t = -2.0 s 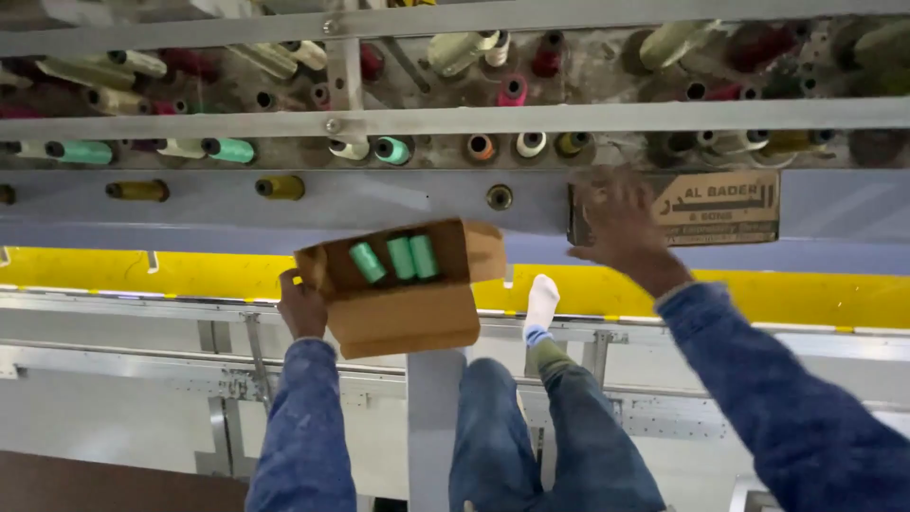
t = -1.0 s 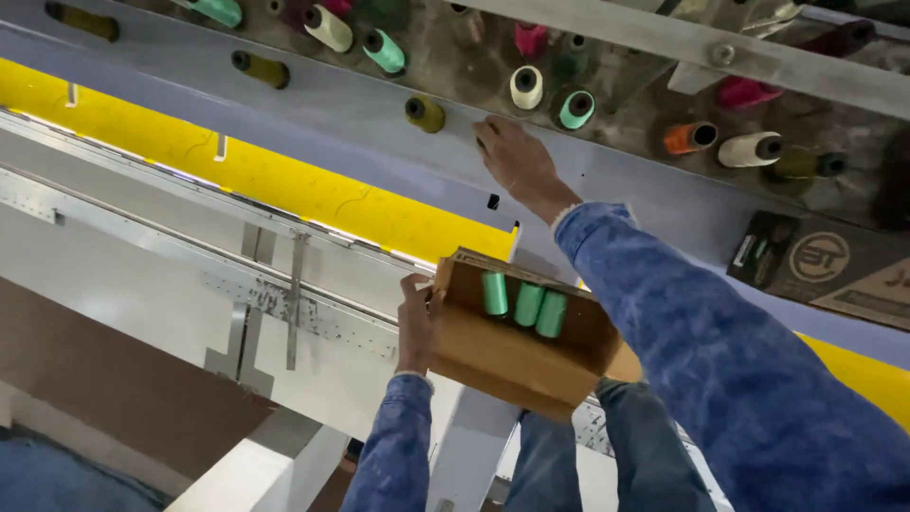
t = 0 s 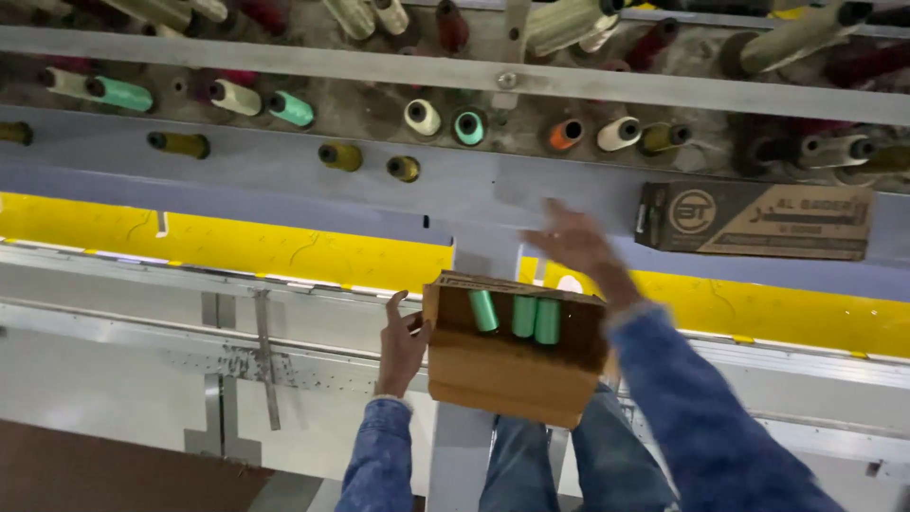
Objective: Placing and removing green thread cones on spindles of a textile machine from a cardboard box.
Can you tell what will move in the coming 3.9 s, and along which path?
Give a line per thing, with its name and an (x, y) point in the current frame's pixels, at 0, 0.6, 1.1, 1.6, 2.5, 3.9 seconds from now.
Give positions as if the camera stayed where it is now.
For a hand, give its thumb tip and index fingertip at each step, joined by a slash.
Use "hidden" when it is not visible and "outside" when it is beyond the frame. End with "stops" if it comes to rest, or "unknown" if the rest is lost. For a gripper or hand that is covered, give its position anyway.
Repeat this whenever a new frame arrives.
open brown cardboard box: (515, 348) (521, 272) (570, 255) (610, 244) (631, 241) (631, 241)
closed printed Al Bader box: (756, 219) (770, 226) (886, 248) outside stops
mint green thread cone: (547, 321) (560, 243) (604, 229) (659, 215) (681, 217) (622, 185)
mint green thread cone: (523, 316) (527, 239) (567, 223) (617, 212) (627, 208) (627, 208)
mint green thread cone: (483, 310) (495, 236) (548, 217) (591, 205) (619, 208) (619, 208)
olive-gold thread cone: (664, 137) (664, 137) (664, 137) (664, 137) (664, 137) (713, 136)
left hand: (427, 320)/(404, 291) (435, 245)/(420, 223) (493, 219)/(484, 217) (536, 207)/(512, 193) (608, 254)/(590, 239) (634, 206)/(610, 176)
right hand: (519, 238)/(539, 214) (695, 265)/(697, 189) (803, 274)/(826, 197) (832, 271)/(875, 190) (684, 232)/(719, 228) (671, 156)/(689, 141)

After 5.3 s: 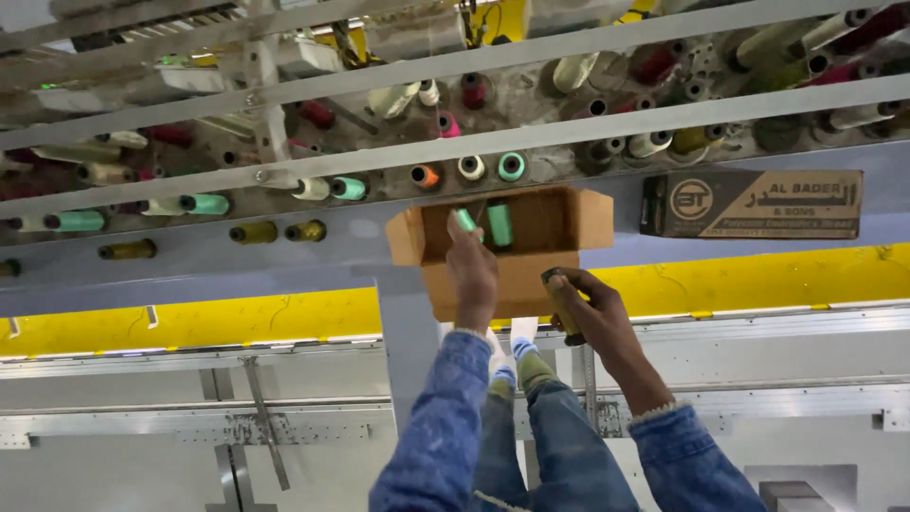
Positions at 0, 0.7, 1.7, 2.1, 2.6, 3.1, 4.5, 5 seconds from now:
olive-gold thread cone: (564, 303) (544, 351) (622, 302) (635, 350) (493, 230) (497, 227) (655, 347) (530, 349)
left hand: (477, 240)/(455, 215) (507, 321)/(510, 323) (487, 259)/(494, 270) (467, 249)/(470, 255) (483, 262)/(479, 254) (488, 252)/(502, 253) (367, 274)/(374, 271) (507, 321)/(514, 324)
right hand: (558, 283)/(553, 281) (550, 369)/(559, 341) (645, 326)/(642, 309) (674, 335)/(666, 321) (510, 238)/(512, 190) (528, 257)/(542, 247) (633, 354)/(647, 335) (503, 364)/(507, 342)

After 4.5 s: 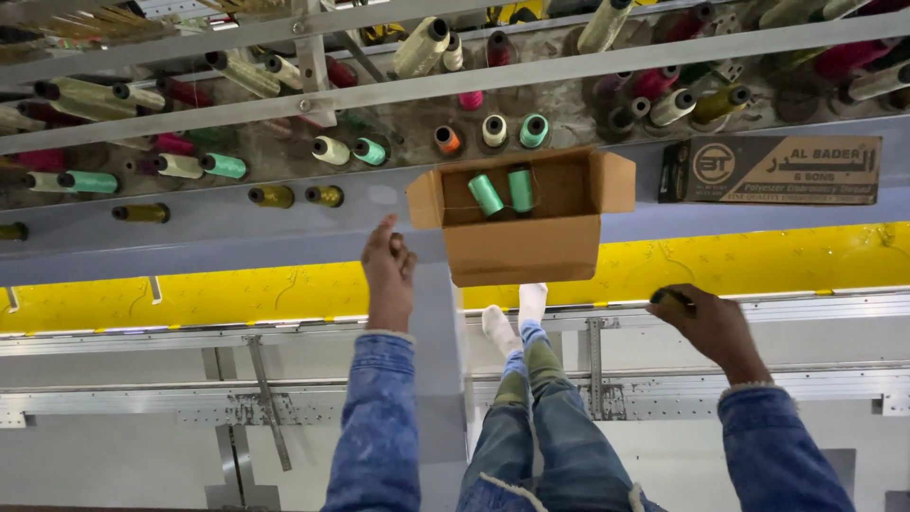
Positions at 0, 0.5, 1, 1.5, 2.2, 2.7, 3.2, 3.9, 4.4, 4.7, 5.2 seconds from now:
open brown cardboard box: (520, 216) (520, 216) (520, 216) (520, 216) (520, 216) (518, 214) (563, 214) (667, 207) (741, 194) (754, 191) (773, 180)
closed printed Al Bader box: (769, 171) (769, 171) (769, 171) (769, 171) (769, 171) (769, 171) (781, 168) (900, 156) outside outside outside
mint green thread cone: (520, 189) (520, 189) (520, 189) (520, 189) (520, 189) (517, 187) (561, 187) (674, 175) (757, 157) (773, 151) (732, 157)
mint green thread cone: (485, 195) (485, 195) (485, 195) (485, 195) (485, 195) (484, 191) (534, 190) (639, 181) (705, 166) (713, 165) (731, 156)
olive-gold thread cone: (674, 302) (555, 296) (534, 300) (526, 288) (366, 209) (374, 206) stops
left hand: (391, 225)/(398, 223) (532, 269)/(537, 276) (522, 252)/(508, 269) (429, 243)/(400, 232) (367, 212)/(347, 205) (447, 212)/(426, 210) (481, 220)/(475, 209) (592, 210)/(579, 202) (670, 194)/(654, 186) (685, 190)/(667, 189) (722, 178)/(711, 172)
right hand: (652, 308)/(665, 291) (529, 309)/(531, 291) (516, 312)/(516, 297) (519, 304)/(519, 262) (580, 264)/(586, 245) (645, 252)/(658, 236) (711, 209)/(717, 129) (833, 203)/(836, 125) (909, 192)/outside (888, 173)/outside (726, 171)/(763, 135)

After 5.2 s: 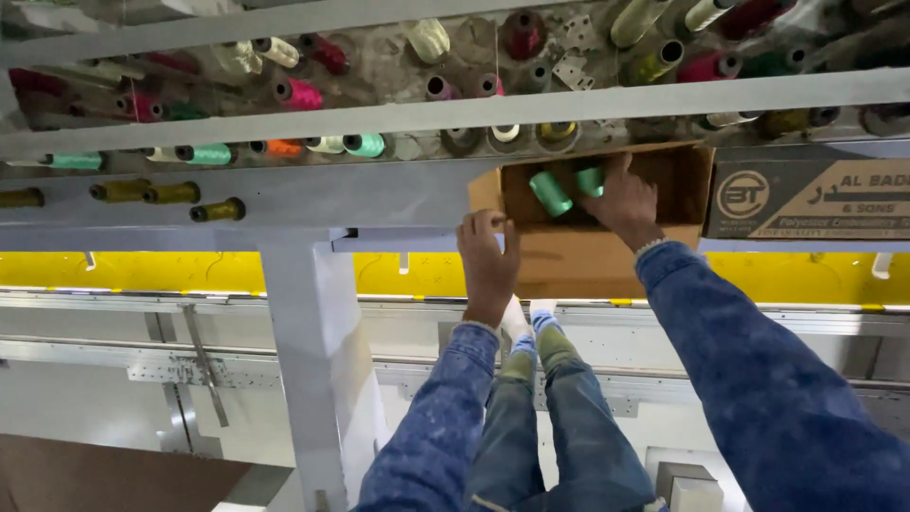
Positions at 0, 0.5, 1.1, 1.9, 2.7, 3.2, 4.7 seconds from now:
mint green thread cone: (590, 182) (564, 259) (503, 256) (504, 191) (568, 137) stops
thick olive-gold thread cone: (556, 131) (556, 131) (556, 131) (559, 129) (614, 293) (612, 338) (629, 352)
left hand: (513, 224)/(503, 217) (580, 270)/(578, 232) (487, 254)/(494, 231) (494, 198)/(482, 182) (545, 143)/(545, 131) (544, 249)/(541, 239) (529, 221)/(531, 225)
right hand: (579, 198)/(624, 161) (584, 258)/(587, 220) (532, 340)/(527, 331) (550, 143)/(576, 102) (626, 301)/(622, 275) (589, 358)/(607, 314) (669, 376)/(653, 331)

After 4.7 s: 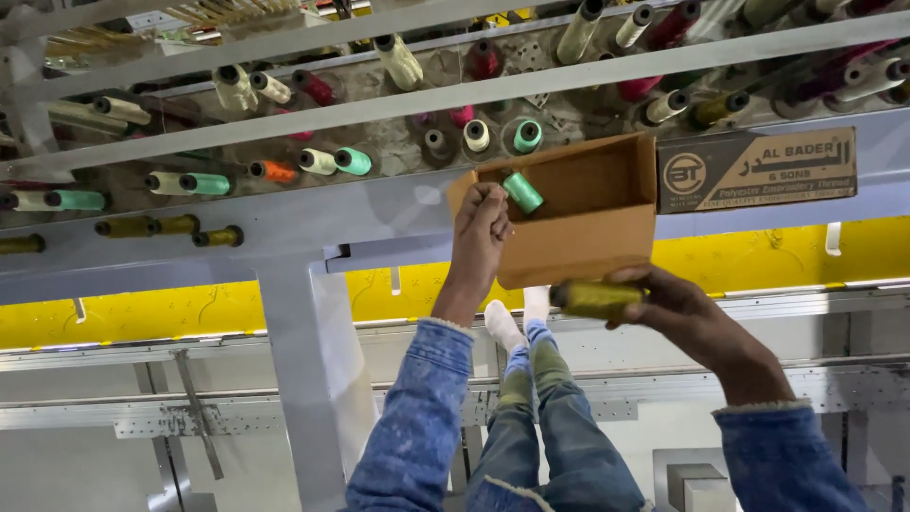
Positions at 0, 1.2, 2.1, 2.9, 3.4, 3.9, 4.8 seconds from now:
thick olive-gold thread cone: (599, 299) (539, 162) (727, 258) (692, 304) (674, 317) (596, 328) (573, 270)
left hand: (500, 196)/(502, 200) (541, 207)/(542, 193) (484, 221)/(488, 220) (361, 235)/(370, 230) (368, 237)/(376, 245) (557, 279)/(566, 292) (460, 231)/(420, 205)
right hand: (632, 308)/(615, 276) (538, 178)/(545, 124) (717, 241)/(707, 220) (666, 327)/(693, 302) (642, 335)/(667, 314) (559, 338)/(565, 314) (573, 250)/(566, 246)

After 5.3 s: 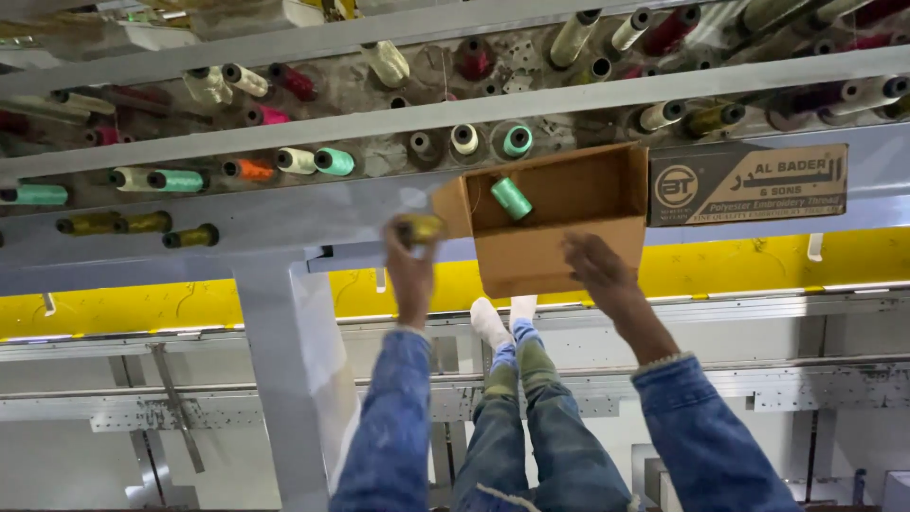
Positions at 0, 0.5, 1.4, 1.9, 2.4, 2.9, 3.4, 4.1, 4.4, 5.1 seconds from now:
open brown cardboard box: (556, 219) (556, 219) (567, 226) (687, 221) (731, 206) (758, 203) stops
closed printed Al Bader box: (748, 183) (748, 183) (766, 185) outside outside stops
mint green thread cone: (510, 198) (510, 198) (527, 203) (655, 192) (702, 176) (724, 183) (776, 235) (767, 249) (750, 247) (710, 203)
thick olive-gold thread cone: (419, 229) (376, 200) (387, 197) stops
left hand: (437, 230)/(406, 215) (392, 208)/(360, 193) (486, 236)/(473, 235) (602, 228)/(584, 227) (648, 214)/(618, 215) (706, 199)/(685, 200) (744, 212)/(740, 229) (746, 228)/(731, 234) (734, 227)/(714, 229) (654, 197)/(675, 212)
right hand: (573, 256)/(565, 240) (585, 284)/(586, 277) (679, 235)/(690, 159) (833, 223)/(845, 148) (751, 193)/(759, 170) (707, 210)/(735, 188) (767, 257)/(752, 221) (778, 272)/(781, 241) (798, 278)/(795, 269) (763, 236)/(761, 230)

